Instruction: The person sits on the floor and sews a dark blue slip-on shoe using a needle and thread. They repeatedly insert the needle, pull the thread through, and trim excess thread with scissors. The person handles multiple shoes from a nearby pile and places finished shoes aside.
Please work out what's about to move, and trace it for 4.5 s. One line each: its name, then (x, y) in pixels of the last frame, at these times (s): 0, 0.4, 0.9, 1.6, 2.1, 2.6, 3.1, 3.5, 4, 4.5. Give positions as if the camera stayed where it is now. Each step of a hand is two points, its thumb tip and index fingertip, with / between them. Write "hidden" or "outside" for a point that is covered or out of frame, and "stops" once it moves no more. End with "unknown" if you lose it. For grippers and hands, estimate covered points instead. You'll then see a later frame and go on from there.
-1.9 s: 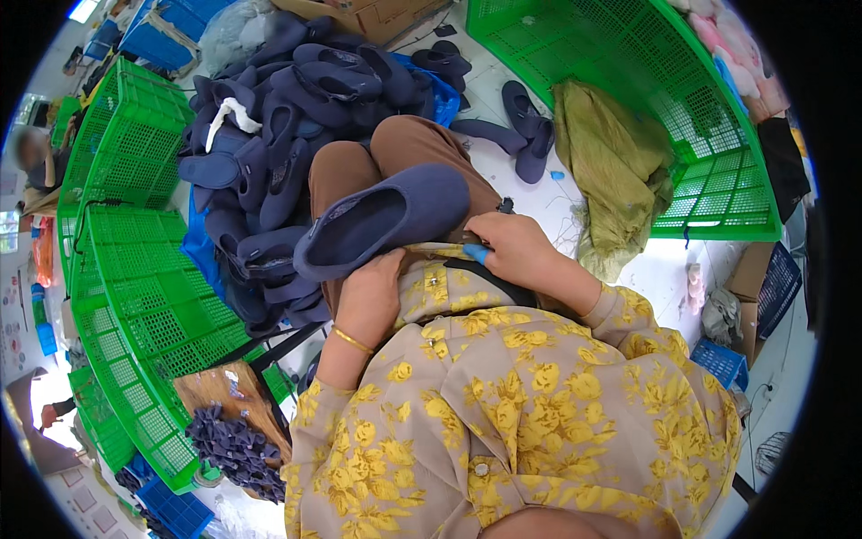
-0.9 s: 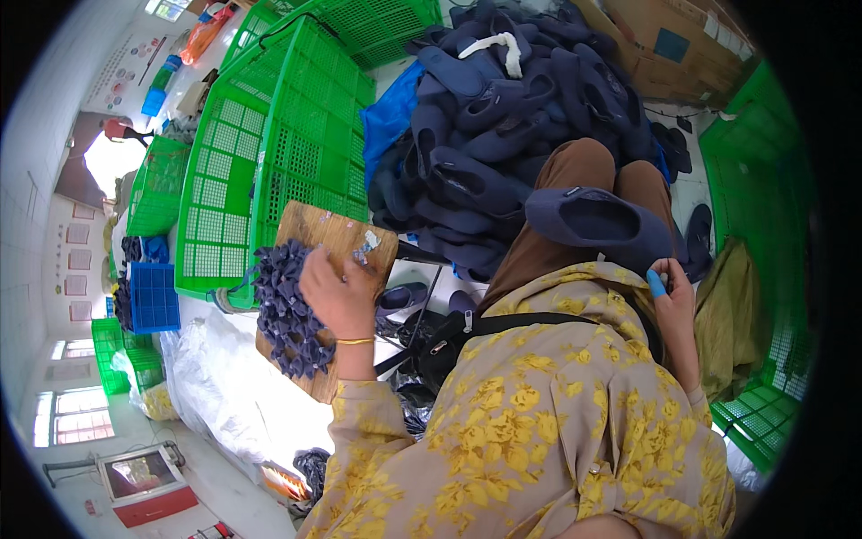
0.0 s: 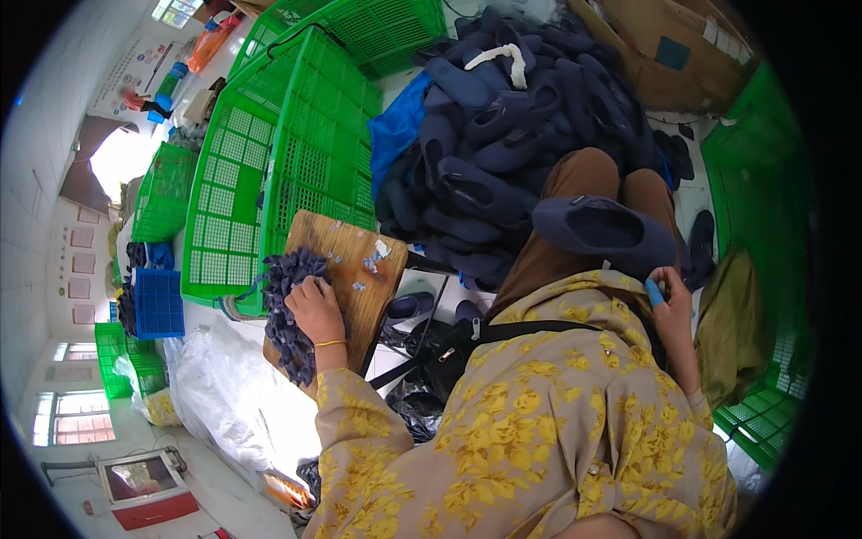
black thread snips: hidden hidden hidden hidden hidden hidden (664, 289) (659, 284) (668, 292) (654, 321)
bunch of dark blue fabric bows: (302, 284) (285, 280) (259, 259) (621, 298) (646, 299) (622, 293) stops
dark blue fabric bow: hidden hidden hidden hidden hidden hidden (556, 279) (621, 282) (624, 290) (612, 315)
left hand: (322, 280)/(313, 277) (289, 278)/(284, 282) (243, 264)/(253, 266) (646, 297)/(652, 288) (640, 287)/(644, 282) (594, 307)/(605, 280) (543, 291)/(545, 279) (605, 290)/(616, 258) (609, 291)/(614, 275) (594, 316)/(603, 302)
right hand: (652, 280)/(655, 282) (652, 280)/(655, 283) (636, 306)/(644, 286) (651, 256)/(651, 255) (643, 263)/(643, 263) (637, 290)/(635, 285) (643, 285)/(649, 280) (628, 297)/(633, 277) (646, 312)/(652, 284) (649, 341)/(635, 317)

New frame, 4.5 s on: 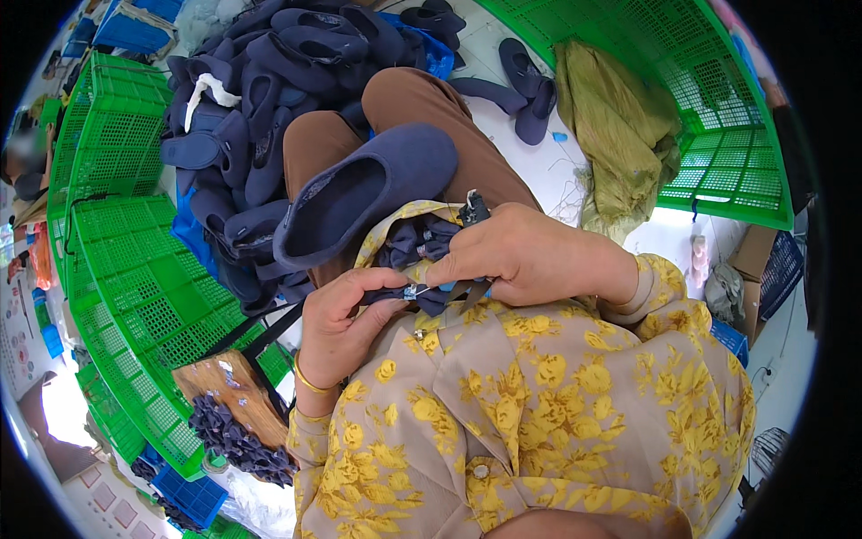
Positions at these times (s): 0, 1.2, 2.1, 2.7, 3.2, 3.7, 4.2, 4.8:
black thread snips: (467, 259) (467, 278) (475, 284) (472, 286) (465, 268) (462, 272) (452, 220) (453, 226)
dark blue fabric bow: (412, 292) (417, 305) (421, 308) (421, 308) (419, 305) (423, 304) (415, 255) (421, 257)
left hand: (399, 303)/(398, 281) (403, 305)/(410, 290) (409, 306)/(413, 289) (407, 304)/(413, 290) (409, 307)/(407, 286) (414, 303)/(411, 289) (406, 259)/(408, 245) (404, 253)/(409, 243)
right hand: (481, 281)/(433, 282) (481, 296)/(445, 298) (484, 308)/(433, 303) (477, 311)/(445, 307) (469, 293)/(428, 294) (467, 298)/(428, 293) (439, 260)/(416, 248) (448, 260)/(418, 255)

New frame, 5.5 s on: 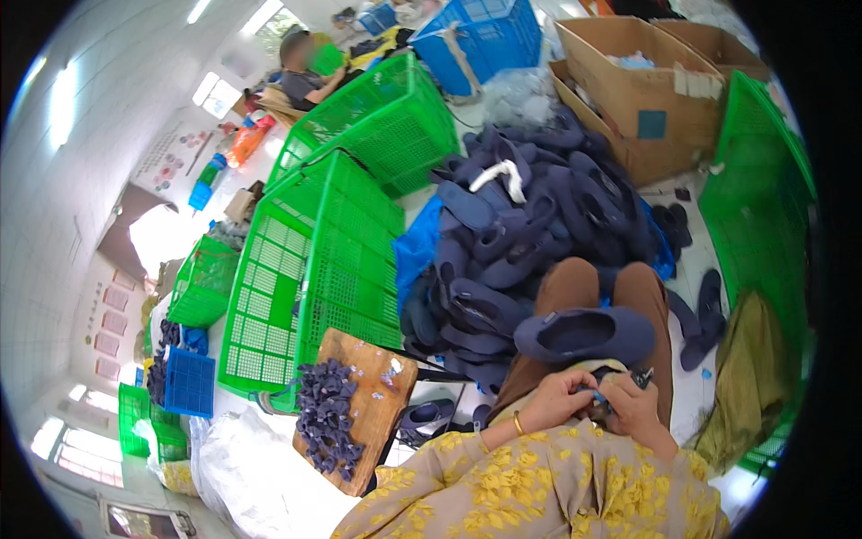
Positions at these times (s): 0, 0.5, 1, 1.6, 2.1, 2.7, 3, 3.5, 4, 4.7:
black thread snips: (625, 392) (679, 364) (656, 385) (655, 359) (637, 358) (637, 355) (633, 357) (632, 358) (641, 363) (630, 366)
dark blue fabric bow: (595, 395) (595, 384) (615, 376) (636, 336) (617, 342) (616, 339) (615, 341) (610, 343) stops
left hand: (591, 392)/(597, 386) (585, 385)/(590, 379) (607, 374)/(611, 368) (599, 321)/(600, 328) (601, 337)/(604, 340) (609, 334)/(607, 342) (620, 333)/(610, 346) (611, 335)/(601, 343) (608, 339)/(614, 337) (604, 342)/(610, 336)
right hand: (609, 403)/(601, 387) (669, 353)/(665, 354) (637, 395)/(641, 368) (635, 353)/(629, 353) (621, 351)/(617, 356) (623, 349)/(621, 354) (623, 354)/(620, 354) (620, 358)/(619, 358) (627, 362)/(625, 357) (620, 369)/(616, 359)

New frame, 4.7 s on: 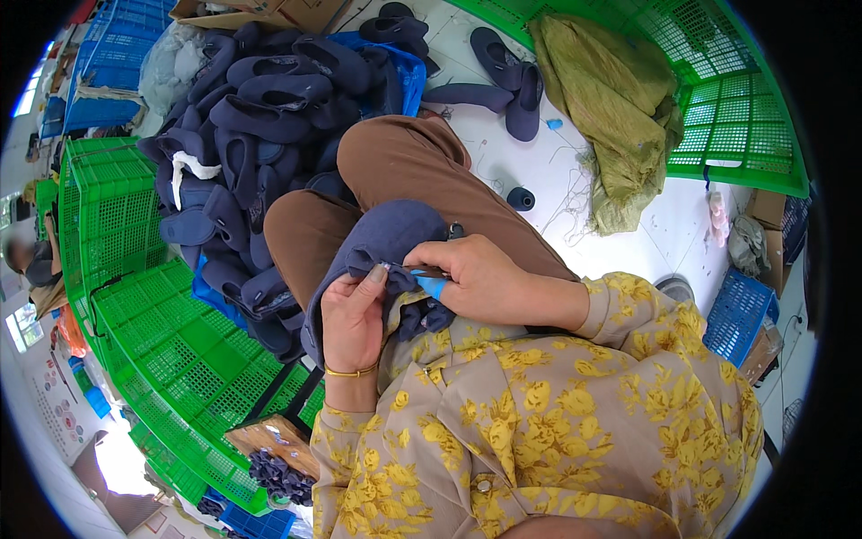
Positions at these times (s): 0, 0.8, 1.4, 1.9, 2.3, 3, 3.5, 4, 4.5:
black thread snips: (439, 263) (433, 262) (436, 258) (413, 242) (449, 160) (438, 255) (432, 261) (433, 264) (420, 264)
left hand: (378, 272)/(382, 254) (375, 270)/(385, 250) (387, 273)/(395, 251) (394, 276)/(399, 257) (398, 276)/(408, 267) (394, 280)/(399, 258) (396, 279)/(399, 253) (400, 277)/(396, 254) (409, 279)/(405, 276)
right hand: (428, 280)/(413, 271) (419, 272)/(406, 259) (423, 268)/(411, 249) (406, 252)/(394, 247) (414, 154)/(407, 159) (461, 268)/(415, 262) (452, 267)/(418, 263) (447, 275)/(433, 268) (441, 277)/(435, 270)

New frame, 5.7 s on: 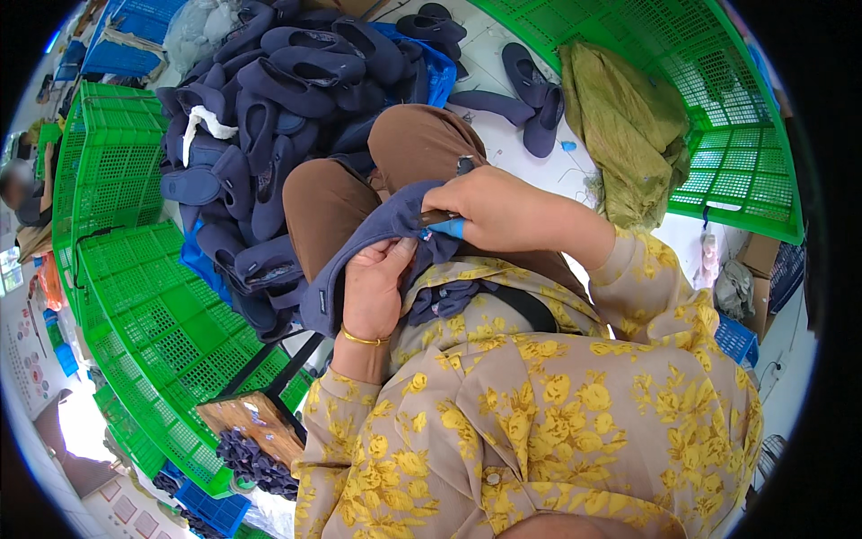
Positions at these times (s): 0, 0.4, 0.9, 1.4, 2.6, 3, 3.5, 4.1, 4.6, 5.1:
dark blue slip-on shoe: (361, 245) (362, 245) (361, 246) (359, 247) (346, 239) (337, 244) (336, 248) (341, 240) stops
black thread snips: (444, 208) (421, 215) (422, 233) (421, 234) (434, 202) (414, 245) (421, 266) (419, 275) (418, 280) (425, 279)
dark blue fabric bow: (424, 236) (416, 242) hidden hidden (408, 256) (386, 302) (373, 303) (382, 308) stops
sewing needle with thread: hidden hidden hidden hidden (363, 202) (352, 252) (385, 284) (389, 297) hidden hidden
left hand: (412, 237)/(423, 229) (414, 242)/(422, 231) (416, 254)/(419, 232) (412, 249)/(416, 228) (407, 263)/(395, 260) (375, 313)/(367, 293) (379, 310)/(358, 298) (382, 315)/(369, 304) stops
right hand: (447, 226)/(434, 212) (422, 234)/(412, 196) (438, 248)/(413, 239) (443, 245)/(429, 240) (379, 226)/(369, 221) (377, 265)/(371, 266) (415, 276)/(394, 273) (432, 284)/(398, 288) (435, 287)/(396, 293) (442, 287)/(400, 293)

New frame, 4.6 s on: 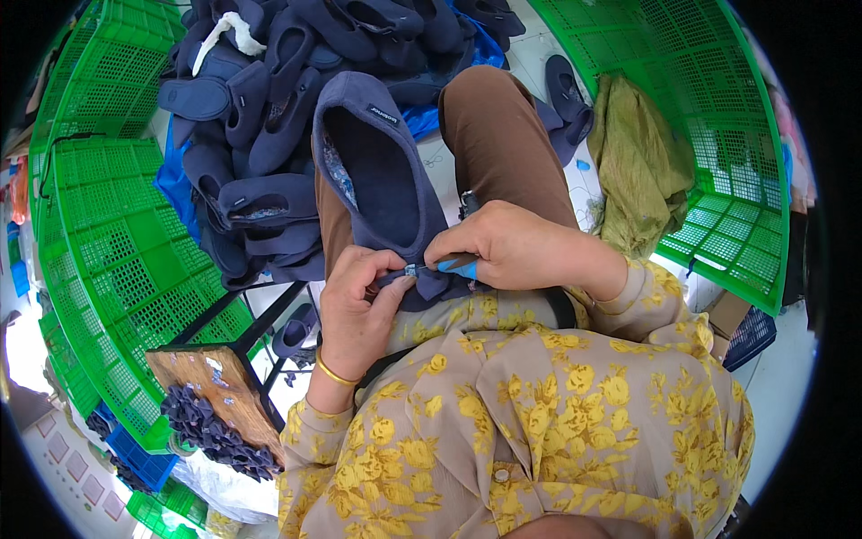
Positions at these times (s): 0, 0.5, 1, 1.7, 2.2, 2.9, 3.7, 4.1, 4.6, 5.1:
black thread snips: (461, 251) (469, 252) (463, 253) (459, 255) (450, 259) (441, 251) (470, 250) (459, 252) (457, 244) (447, 245)
right hand: (476, 262)/(433, 259) (483, 264)/(439, 260) (480, 263)/(432, 261) (470, 267)/(428, 266) (455, 272)/(427, 260) (438, 274)/(414, 271) (468, 265)/(443, 254) (460, 270)/(449, 259) (446, 257)/(427, 249) (445, 254)/(425, 245)

